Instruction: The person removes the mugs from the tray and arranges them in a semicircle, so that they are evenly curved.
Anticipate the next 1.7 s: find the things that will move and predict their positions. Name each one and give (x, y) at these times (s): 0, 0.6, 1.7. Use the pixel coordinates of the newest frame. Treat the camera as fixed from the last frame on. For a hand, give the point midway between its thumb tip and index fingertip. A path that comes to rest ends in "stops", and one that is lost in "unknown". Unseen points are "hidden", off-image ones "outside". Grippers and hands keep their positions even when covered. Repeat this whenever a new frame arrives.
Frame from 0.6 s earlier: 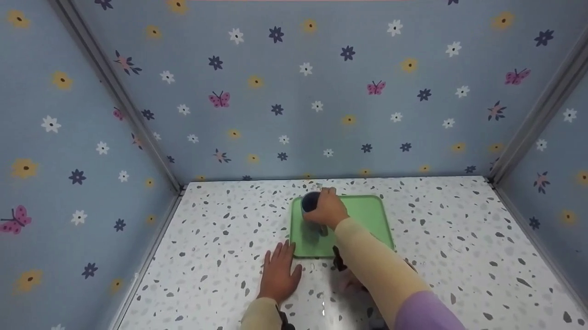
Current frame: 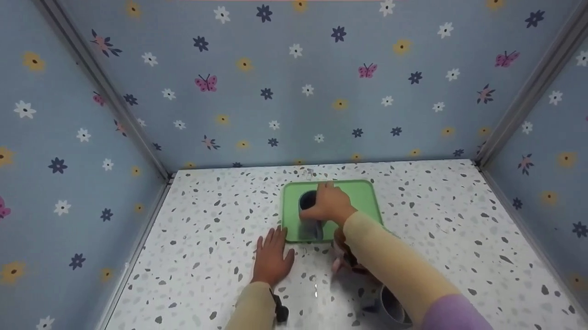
dark blue-gray mug: (310, 208) (312, 228) (311, 247)
right hand: (305, 199) (306, 220) (305, 240)

